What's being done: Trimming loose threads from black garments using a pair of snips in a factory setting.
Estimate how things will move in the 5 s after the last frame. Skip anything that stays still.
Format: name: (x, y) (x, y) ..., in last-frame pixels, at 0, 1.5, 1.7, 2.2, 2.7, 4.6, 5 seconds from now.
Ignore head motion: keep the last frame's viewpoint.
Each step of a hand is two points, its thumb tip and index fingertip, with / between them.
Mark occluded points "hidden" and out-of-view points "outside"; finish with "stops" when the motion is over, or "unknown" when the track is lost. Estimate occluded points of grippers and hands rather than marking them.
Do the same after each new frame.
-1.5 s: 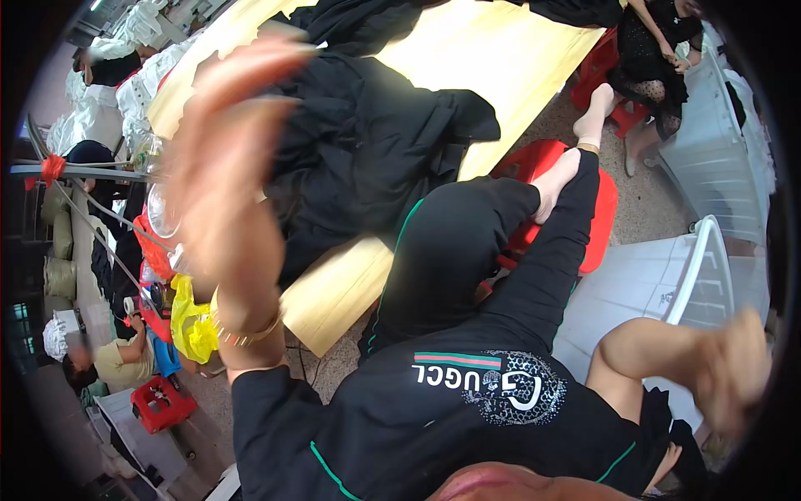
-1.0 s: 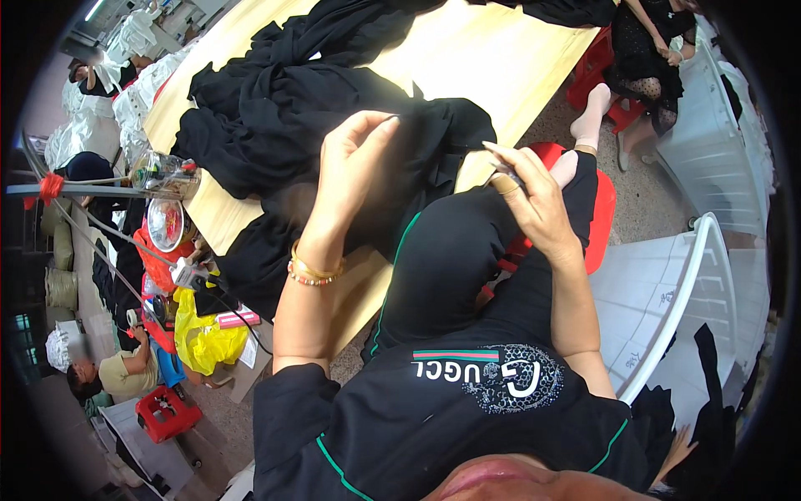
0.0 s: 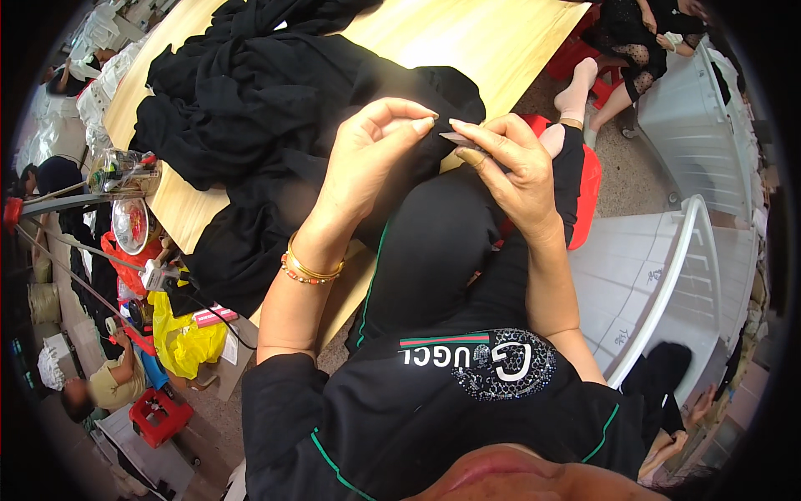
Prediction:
metal thread snips: (466, 142) (466, 149) (461, 150) (458, 149) (515, 103) (531, 180) (519, 187)
black garment: (275, 144) (274, 143) (275, 144) (272, 148) (255, 149) hidden (289, 9)
left hand: (424, 123)/(431, 113) (414, 132)/(425, 136) (415, 133)/(425, 137) (415, 133)/(426, 136) (389, 140)/(387, 117) unknown
right hand: (465, 157)/(458, 121) (460, 166)/(460, 127) (456, 166)/(455, 128) (455, 162)/(449, 131) (473, 102)/(472, 102) (528, 184)/(527, 173) (515, 190)/(515, 178)

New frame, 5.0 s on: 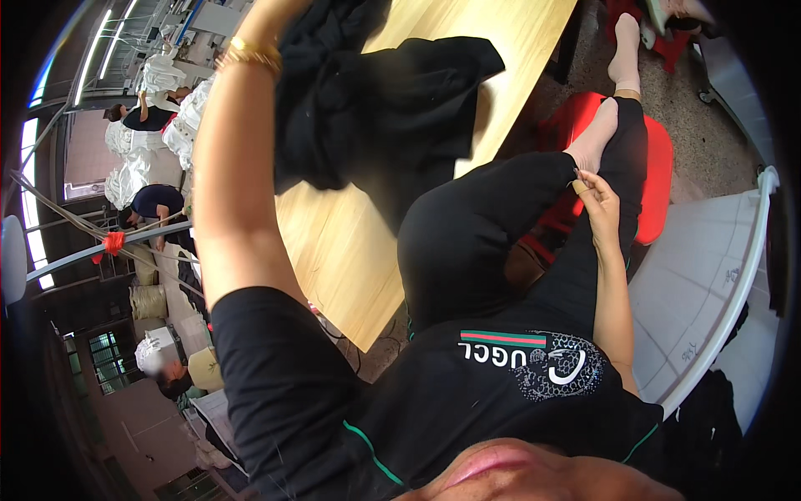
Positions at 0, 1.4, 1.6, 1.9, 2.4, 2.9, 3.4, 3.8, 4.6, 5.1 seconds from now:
metal thread snips: (582, 180) (572, 152) (580, 157) (599, 172) (578, 183) (583, 185) (590, 181) (590, 163) (512, 162) (608, 152)
black garment: (313, 56) (241, 122) (251, 77) (271, 95) (271, 95) (263, 37) (263, 93) stops
black buttoned garment: (400, 113) (400, 113) (400, 113) (400, 113) (400, 113) (400, 113) (393, 110) (385, 147) (374, 169) (354, 161)
left hand: outside (202, 73)/(196, 64) (192, 37)/(176, 16) (339, 66)/(318, 47) (247, 100)/(245, 101) (182, 31)/(183, 23) (353, 90)/(349, 67) (389, 141)/(381, 114) (399, 145)/(401, 138) (463, 158)/(472, 146)
right hand: (577, 184)/(578, 171) (558, 159)/(560, 137) (561, 162)/(565, 140) (578, 174)/(581, 152) (560, 185)/(562, 166) (570, 183)/(572, 165) (580, 189)/(582, 170) (571, 170)/(573, 140) (473, 182)/(476, 146) (586, 167)/(586, 165)

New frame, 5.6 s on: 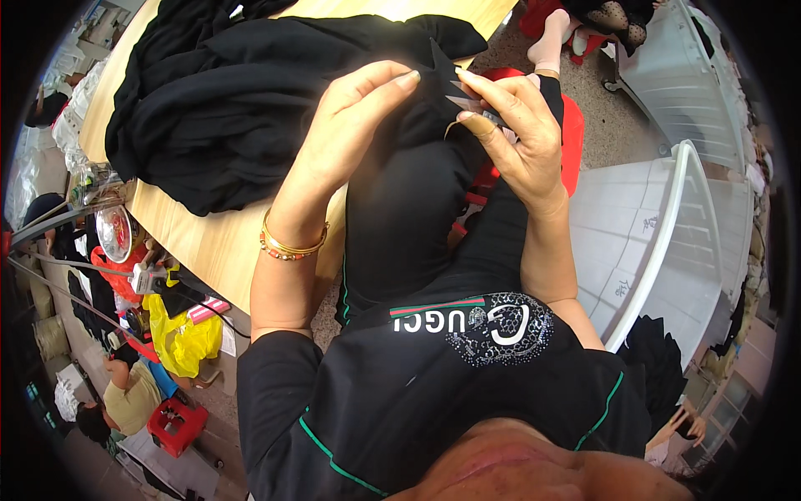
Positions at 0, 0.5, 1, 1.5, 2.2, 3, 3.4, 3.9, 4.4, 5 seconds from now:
metal thread snips: (476, 106) (447, 98) (534, 110) (450, 97) (430, 88) (536, 115) (495, 113) (509, 155) (522, 208) (499, 183)
black buttoned garment: (269, 113) (281, 96) (302, 83) (244, 111) (254, 94) (329, 81) (378, 67) (378, 145) (468, 172) (526, 207)
left hand: (412, 81)/(425, 88) (419, 85)/(423, 99) (391, 98)/(397, 92) (391, 88)/(405, 78) (389, 88)/(403, 79) unknown
right hand: (461, 120)/(466, 75) (456, 113)/(449, 80) (492, 98)/(501, 106) (437, 113)/(434, 69) (432, 101)/(425, 70) (531, 120)/(533, 96) (480, 115)/(479, 85) (497, 125)/(482, 121) (496, 228)/(487, 214) (485, 201)/(476, 186)

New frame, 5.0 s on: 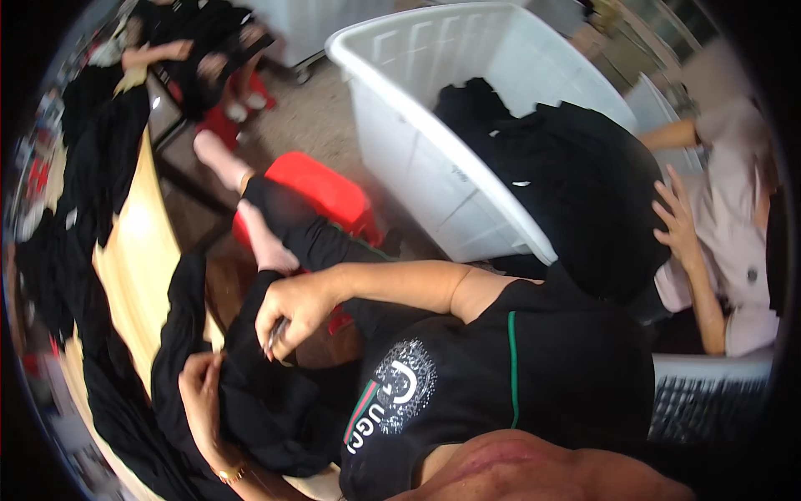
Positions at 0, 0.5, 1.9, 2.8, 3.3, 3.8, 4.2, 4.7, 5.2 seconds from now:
metal thread snips: (275, 334) (247, 293) (214, 272) (209, 326) (203, 324) (185, 302) (197, 356) (230, 274) (264, 237)
black buttoned garment: (250, 382) (249, 392) (256, 382) (246, 395) (246, 399) (250, 393) (250, 401) (249, 403) (142, 394)
left hand: (217, 355)/(217, 354) (197, 334)/(202, 329) (188, 365)/(193, 348) (199, 357)/(200, 341) (199, 360)/(199, 344) (192, 380)/(187, 366) (193, 382)/(190, 368) (236, 434)/(222, 425) (69, 350)/(59, 338)
right hand: (282, 355)/(272, 353) (246, 306)/(225, 290) (210, 288)/(208, 283) (216, 331)/(190, 330) (208, 340)/(190, 332) (188, 319)/(177, 309) (205, 354)/(185, 360) (237, 285)/(215, 276) (264, 249)/(249, 237)

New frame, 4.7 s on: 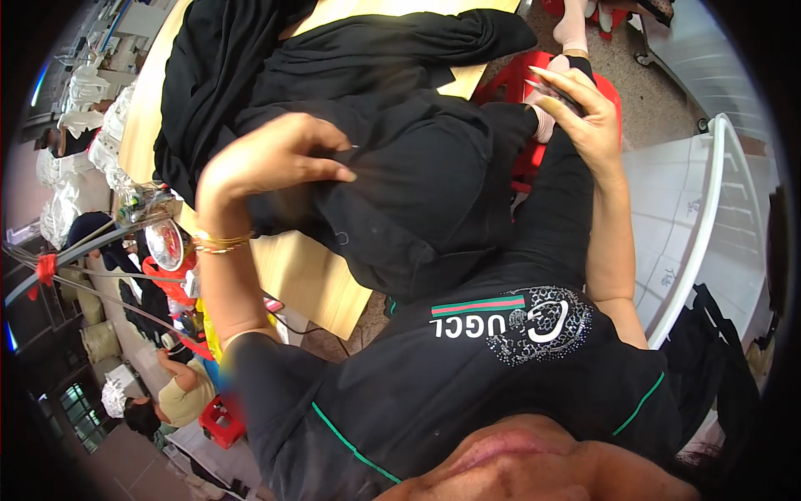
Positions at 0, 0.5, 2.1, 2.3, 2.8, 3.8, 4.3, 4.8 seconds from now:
metal thread snips: (551, 91) (573, 108) (456, 78) (443, 72) (470, 66) (424, 51) (466, 36) (448, 22)
black buttoned garment: (400, 169) (282, 36) (367, 64) (357, 71) (356, 85) (376, 99) (392, 84) (382, 81)
left hand: (345, 174)/(337, 148) outside (376, 38)/(389, 44) (381, 37)/(391, 46) (388, 45)/(398, 49) (384, 55)/(393, 46) (373, 46)/(368, 37) (362, 41)/(370, 45)
right hand: (540, 102)/(538, 72) (561, 112)/(563, 90) (447, 86)/(442, 48) (441, 84)/(429, 47) (442, 87)/(445, 61) (423, 64)/(404, 38) (434, 48)/(442, 39) (430, 36)/(432, 12)

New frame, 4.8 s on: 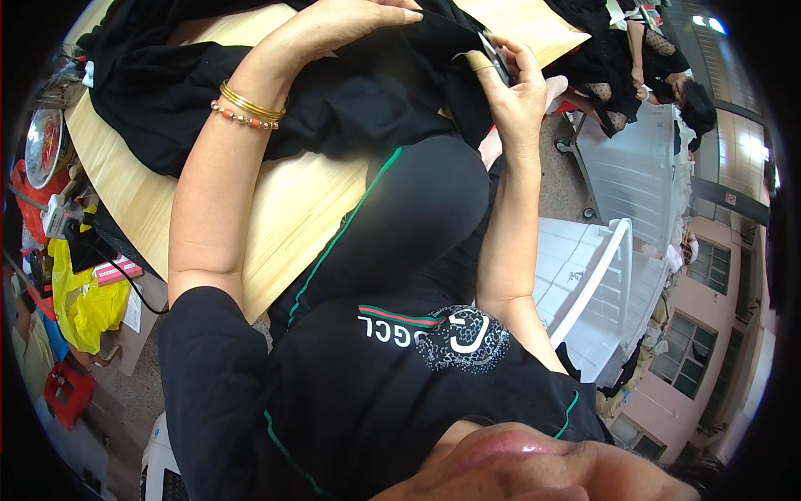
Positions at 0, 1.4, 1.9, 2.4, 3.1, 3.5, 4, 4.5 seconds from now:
metal thread snips: (496, 58) (527, 152) (433, 107) (576, 127) (559, 231) (561, 222) (530, 200) (583, 200)
black buttoned garment: (388, 63) outside (496, 7) stops
black buttoned garment: (169, 106) (169, 106) (169, 106) (403, 53) (488, 194) (503, 183) (485, 161) (488, 162)
right hand: (472, 57)/(487, 40) (522, 160)/(527, 143) (427, 112)/(437, 88) (567, 104)/(571, 113) (537, 223)/(543, 214) (541, 224)/(563, 192) (516, 210)/(544, 181) (564, 173)/(570, 182)

